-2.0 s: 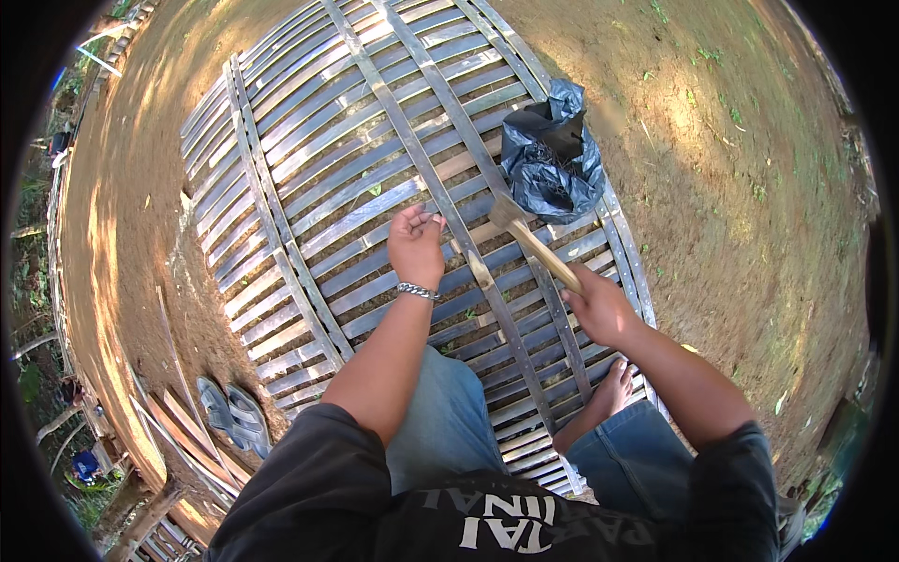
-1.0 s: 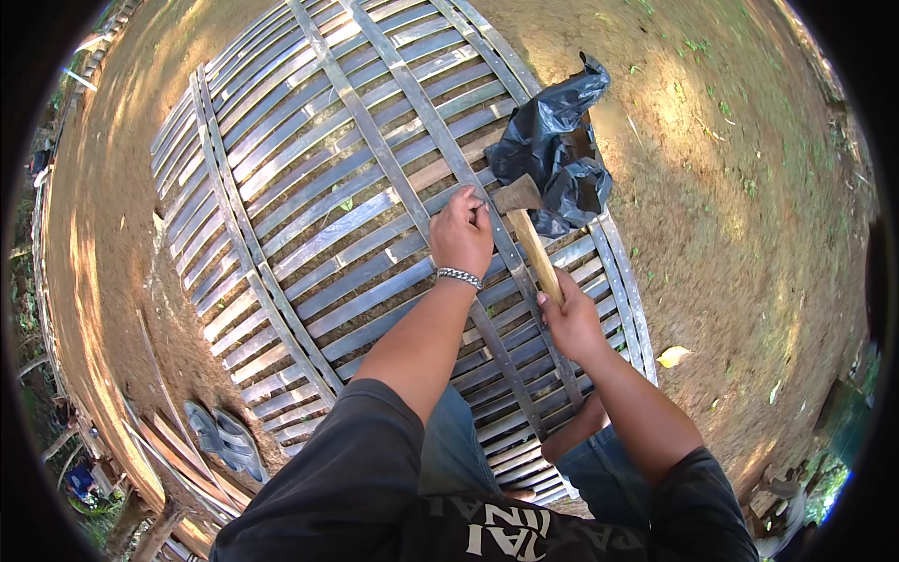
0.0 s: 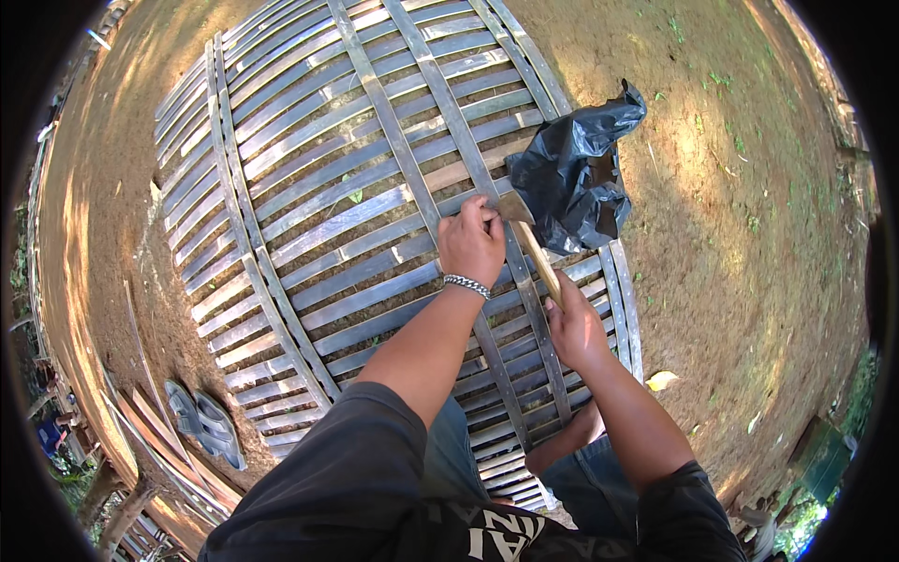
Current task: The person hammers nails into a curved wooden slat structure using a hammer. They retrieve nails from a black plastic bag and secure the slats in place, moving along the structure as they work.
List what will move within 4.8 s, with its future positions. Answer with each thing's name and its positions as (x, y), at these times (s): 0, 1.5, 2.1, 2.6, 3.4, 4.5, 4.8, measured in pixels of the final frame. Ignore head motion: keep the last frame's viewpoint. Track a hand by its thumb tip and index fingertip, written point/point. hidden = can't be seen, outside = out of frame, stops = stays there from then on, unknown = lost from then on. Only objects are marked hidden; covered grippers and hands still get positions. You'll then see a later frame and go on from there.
hatchet with wooden handle: (531, 246) (537, 243) (615, 251) (621, 241) (554, 351) (542, 324) (540, 325)
left hand: (495, 218)/(484, 200) (465, 213)/(480, 177) unknown
right hand: (554, 301)/(559, 268) (558, 297)/(560, 264) (571, 292)/(574, 263) (566, 283)/(573, 268) (583, 392)/(580, 363) (559, 380)/(563, 352) (556, 380)/(562, 351)

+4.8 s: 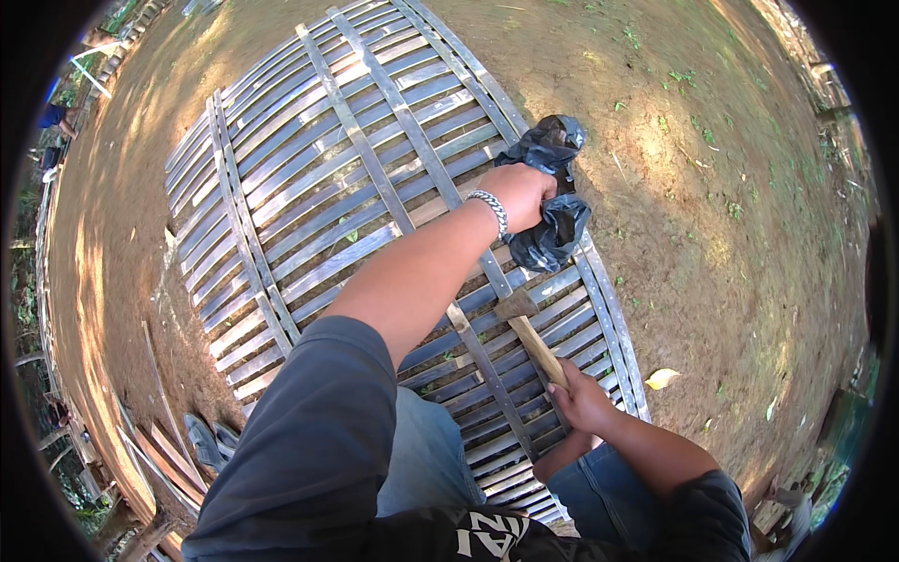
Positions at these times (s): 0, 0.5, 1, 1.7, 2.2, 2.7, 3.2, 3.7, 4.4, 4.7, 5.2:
hatchet with wooden handle: (531, 339) (526, 337) (517, 331) (520, 328) (515, 331) (523, 319) (511, 248) (505, 236) (511, 235) (505, 242) (523, 227)
small metal nail: hidden (531, 190) (435, 272) (452, 280) (464, 226) (469, 220) (470, 221) (470, 220) hidden hidden hidden
left hand: (544, 215)/(544, 201) (535, 194)/(534, 182) (436, 270)/(428, 271) (453, 280)/(453, 271) (464, 225)/(457, 224) (469, 220)/(461, 221) (468, 221)/(462, 223) (467, 225)/(464, 227) (465, 238)/(452, 217) (448, 251)/(424, 215) (444, 258)/(420, 224)
right hand: (552, 389)/(555, 360) (547, 389)/(549, 362) (532, 385)/(537, 357) (531, 384)/(536, 359) (527, 387)/(532, 360) (530, 376)/(534, 350) (530, 307)/(534, 275) (522, 299)/(525, 265) (528, 298)/(530, 263) (525, 292)/(526, 263) (529, 291)/(532, 259)

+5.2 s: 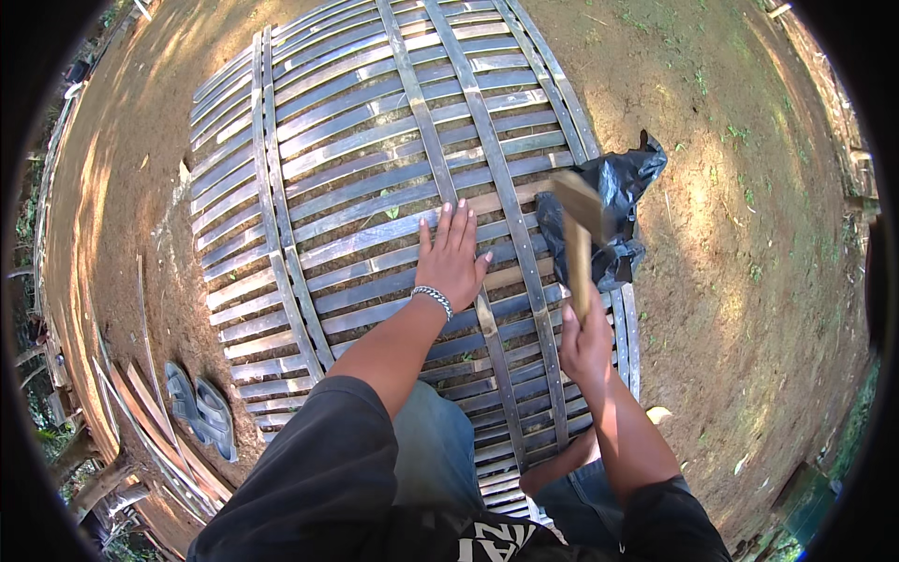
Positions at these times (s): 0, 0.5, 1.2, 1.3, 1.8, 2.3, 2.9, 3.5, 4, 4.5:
hatchet with wooden handle: (577, 246) (610, 302) (563, 250) (558, 248) (632, 406) (653, 394) (637, 400) (659, 414) (627, 374) (581, 387)
right hand: (568, 311)/(578, 280) (568, 321)/(577, 291) (563, 310)/(574, 281) (569, 311)/(576, 285) (652, 450)/(656, 420) (645, 448)/(653, 427) (635, 453)/(643, 427) (671, 466)/(679, 435) (632, 434)/(641, 402) (598, 433)/(601, 406)

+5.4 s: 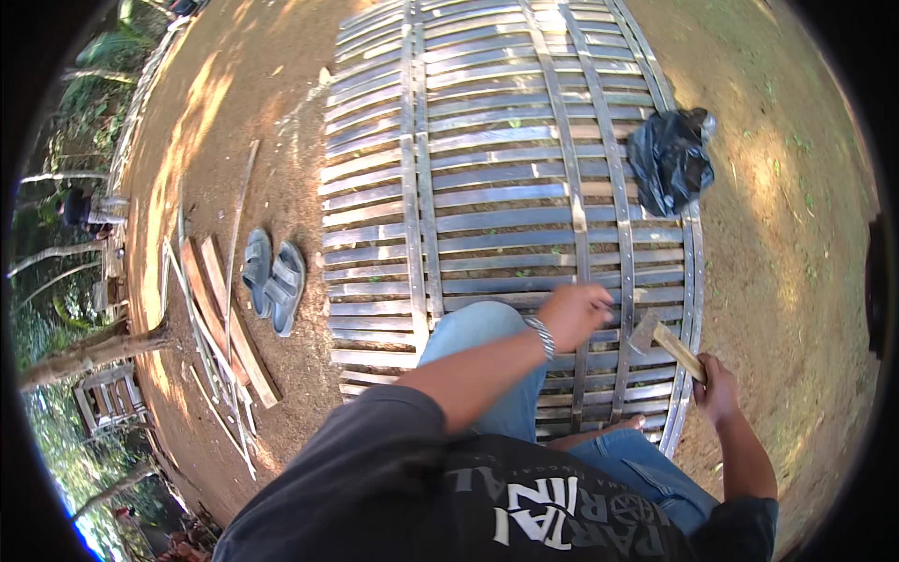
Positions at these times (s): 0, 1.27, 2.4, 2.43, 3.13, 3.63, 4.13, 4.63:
hatchet with wooden handle: (671, 346) (625, 339) (611, 324) (612, 323) (621, 328) (631, 324) (616, 320) (630, 318)
left hand: (608, 317)/(605, 306) (583, 287)/(584, 284) (580, 287)/(580, 283) (580, 287)/(580, 283) (580, 288)/(581, 283) (581, 287)/(580, 284) (579, 287)/(580, 284) (615, 220)/(618, 185)
right hand: (699, 382)/(700, 358) (626, 380)/(632, 360) (622, 368)/(629, 345) (622, 369)/(629, 345) (628, 366)/(635, 344) stops

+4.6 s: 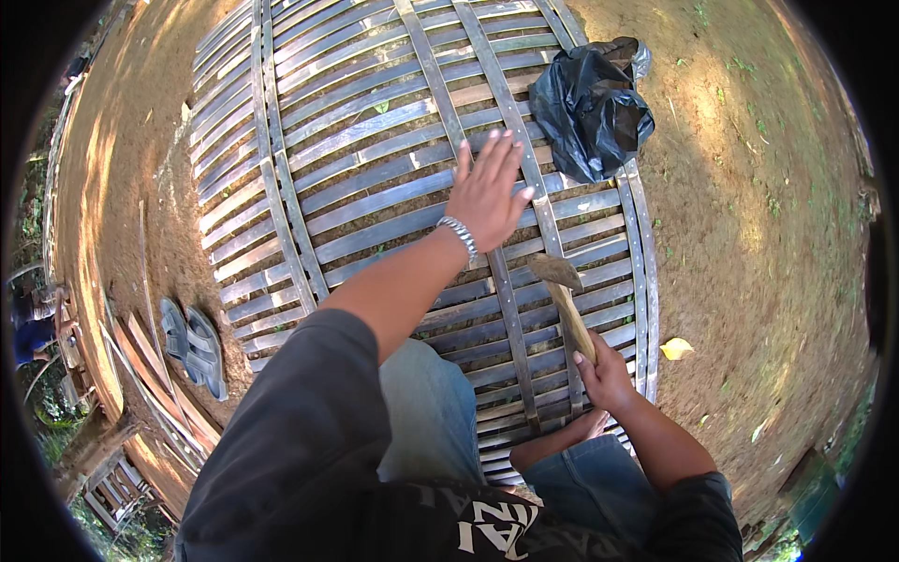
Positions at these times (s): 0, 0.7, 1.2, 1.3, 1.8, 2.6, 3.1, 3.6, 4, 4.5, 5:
hatchet with wooden handle: (566, 305) (544, 316) (567, 345) (546, 320) (572, 342) (549, 310) (581, 331) (590, 319) (539, 310) (663, 374) (666, 384)
right hand: (578, 356)/(580, 332) (574, 355)/(573, 329) (580, 355)/(579, 330) (579, 352)/(577, 327) (583, 349)/(581, 326) (577, 347)/(581, 328) (577, 350)/(584, 333) (580, 347)/(588, 330) (575, 348)/(582, 333) (662, 412)/(668, 406) (648, 419)/(645, 423)

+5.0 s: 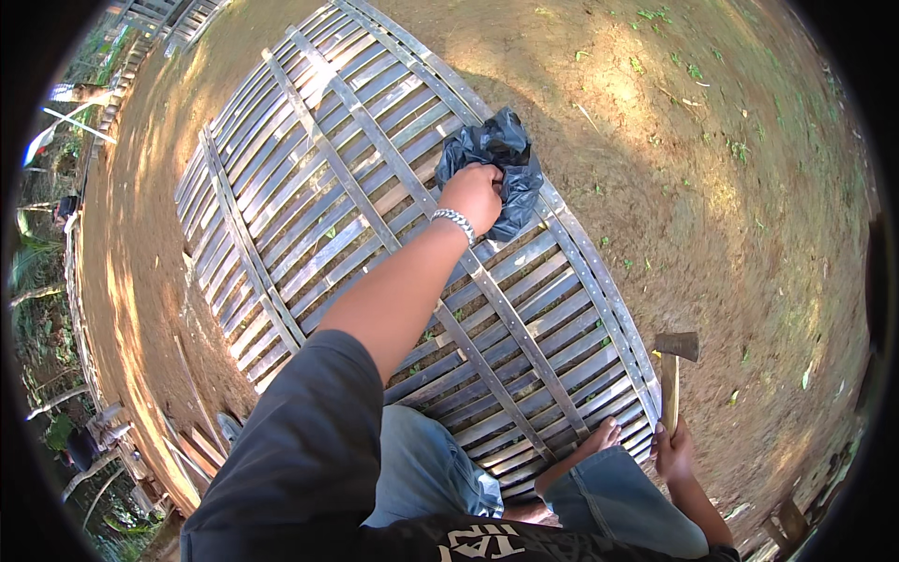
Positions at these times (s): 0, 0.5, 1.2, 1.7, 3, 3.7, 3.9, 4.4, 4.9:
hatchet with wooden handle: (671, 382) (669, 357) (533, 306) (529, 290) (532, 314) (520, 345) stops
small metal nail: hidden hidden (529, 382) (514, 377) (467, 327) stops
left hand: (494, 187)/(497, 180) (495, 175)/(494, 170) (528, 378)/(524, 376) (511, 380)/(507, 370) (465, 329)/(460, 328) stops
right hand: (659, 422)/(659, 425) (663, 402)/(663, 406) (532, 386)/(538, 364) (525, 376)/(532, 351) (535, 385)/(541, 365) (553, 387)/(549, 361) stops

